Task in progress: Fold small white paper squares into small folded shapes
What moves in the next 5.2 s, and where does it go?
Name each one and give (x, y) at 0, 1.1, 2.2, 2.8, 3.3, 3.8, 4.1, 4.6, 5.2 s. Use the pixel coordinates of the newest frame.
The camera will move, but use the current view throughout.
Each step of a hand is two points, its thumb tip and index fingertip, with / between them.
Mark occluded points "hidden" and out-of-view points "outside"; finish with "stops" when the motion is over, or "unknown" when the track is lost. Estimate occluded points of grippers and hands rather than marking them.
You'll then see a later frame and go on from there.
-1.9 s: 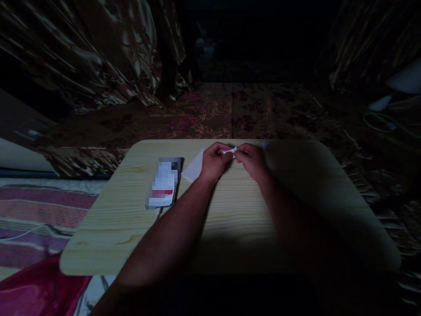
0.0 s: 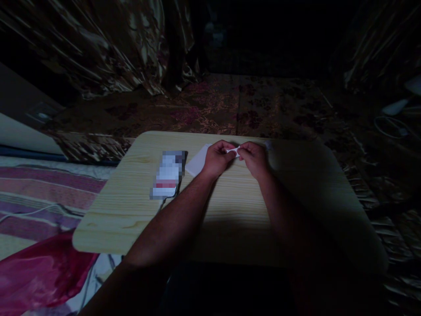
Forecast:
left hand: (238, 153)/(233, 150) (238, 153)/(231, 150) (236, 151)/(233, 148) (234, 151)/(231, 146) (249, 157)/(245, 157) (251, 159)/(251, 156) (230, 147)/(231, 141) (238, 154)/(233, 155) (235, 153)/(232, 155)
right hand: (238, 150)/(238, 151) (237, 152)/(237, 153) (236, 154)/(238, 156) (234, 156)/(235, 158) (231, 160)/(230, 161) (231, 159)/(228, 157) (237, 154)/(237, 156) (239, 154)/(240, 157) (237, 157)/(238, 159)

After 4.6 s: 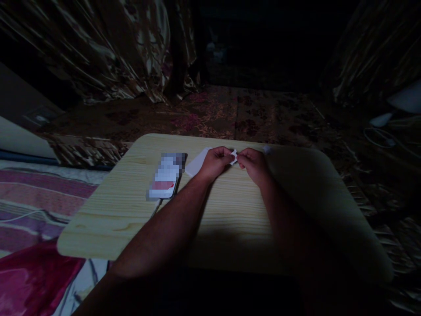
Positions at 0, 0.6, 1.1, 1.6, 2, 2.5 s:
left hand: (236, 157)/(232, 159) (234, 156)/(231, 158) (234, 153)/(231, 157) (233, 154)/(228, 147) (231, 152)/(228, 145) (229, 150)/(227, 144)
right hand: (237, 157)/(239, 160) (235, 160)/(237, 162) (235, 159)/(236, 161) (238, 153)/(239, 154) (233, 158)/(234, 145) (234, 158)/(233, 148)

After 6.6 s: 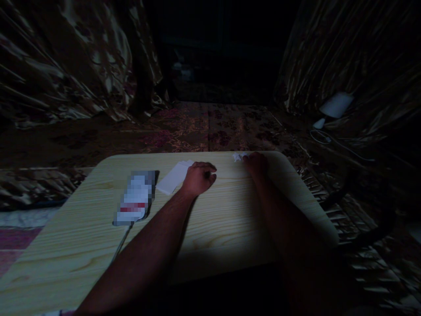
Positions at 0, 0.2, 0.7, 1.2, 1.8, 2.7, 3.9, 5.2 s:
left hand: (215, 175)/(218, 172) (215, 175)/(218, 173) (212, 172)/(216, 171) (182, 173)/(177, 164) (185, 175)/(179, 170) (185, 175)/(183, 162) (186, 176)/(185, 165) (183, 174)/(180, 167)
right hand: (245, 157)/(248, 158) (244, 161)/(251, 157) (236, 167)/(242, 161) (219, 168)/(217, 168) (219, 169)/(217, 171) stops

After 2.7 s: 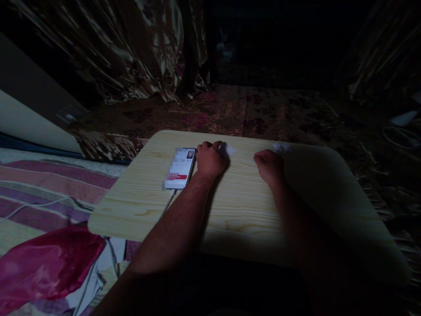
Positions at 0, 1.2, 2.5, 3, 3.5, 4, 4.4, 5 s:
white paper square: (227, 151) (227, 150) (227, 150) (226, 150) (226, 152) (225, 164) (238, 161) (250, 152)
left hand: (222, 156)/(221, 143) (222, 157)/(222, 146) (221, 155)/(218, 148) (221, 155)/(219, 147) (220, 155)/(220, 150) (222, 153)/(226, 147) (237, 147)/(236, 142) (243, 136)/(243, 133)
right hand: (256, 157)/(254, 158) (256, 157)/(254, 159) (255, 158)/(253, 159) (255, 158)/(253, 159) (255, 158)/(253, 160) (254, 158)/(253, 159) (254, 146)/(253, 153) (255, 144)/(255, 147)

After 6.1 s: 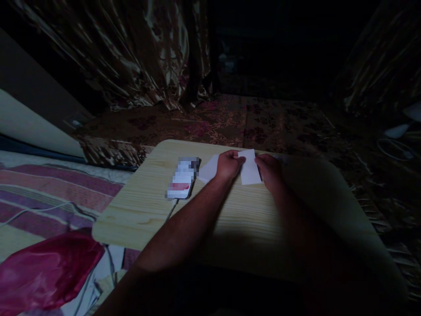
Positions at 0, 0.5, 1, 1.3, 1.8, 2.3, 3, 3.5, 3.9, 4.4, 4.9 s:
left hand: (247, 158)/(243, 157) (244, 162)/(243, 162) (245, 163)/(244, 162) (245, 160)/(245, 159) (247, 154)/(246, 150) (249, 154)/(246, 148) (246, 153)/(244, 153) (245, 153)/(244, 154) (247, 153)/(248, 154) (258, 167)/(254, 151) (257, 159)/(253, 151)
right hand: (254, 158)/(254, 161) (253, 168)/(255, 170) (252, 168)/(256, 170) (253, 165)/(255, 167) (258, 155)/(259, 158) (254, 158)/(253, 156) (247, 164)/(253, 162) (247, 165)/(252, 162) (250, 161)/(255, 161) (255, 155)/(260, 158) (255, 157)/(260, 155)

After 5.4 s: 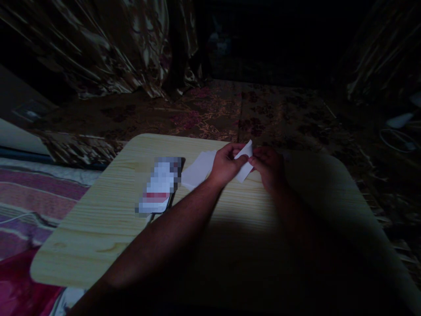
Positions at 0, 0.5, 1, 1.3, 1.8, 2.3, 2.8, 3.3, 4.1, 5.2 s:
left hand: (250, 157)/(246, 148) (248, 158)/(246, 149) (250, 158)/(248, 149) (251, 158)/(249, 150) (251, 158)/(249, 150) (254, 160)/(252, 153) stops
right hand: (249, 158)/(255, 153) (248, 159)/(255, 158) (250, 156)/(252, 154) (250, 157)/(252, 155) (250, 157)/(251, 157) (250, 157)/(252, 162) (251, 154)/(254, 163) (254, 153)/(256, 165) (255, 152)/(258, 163) (258, 151)/(259, 159)

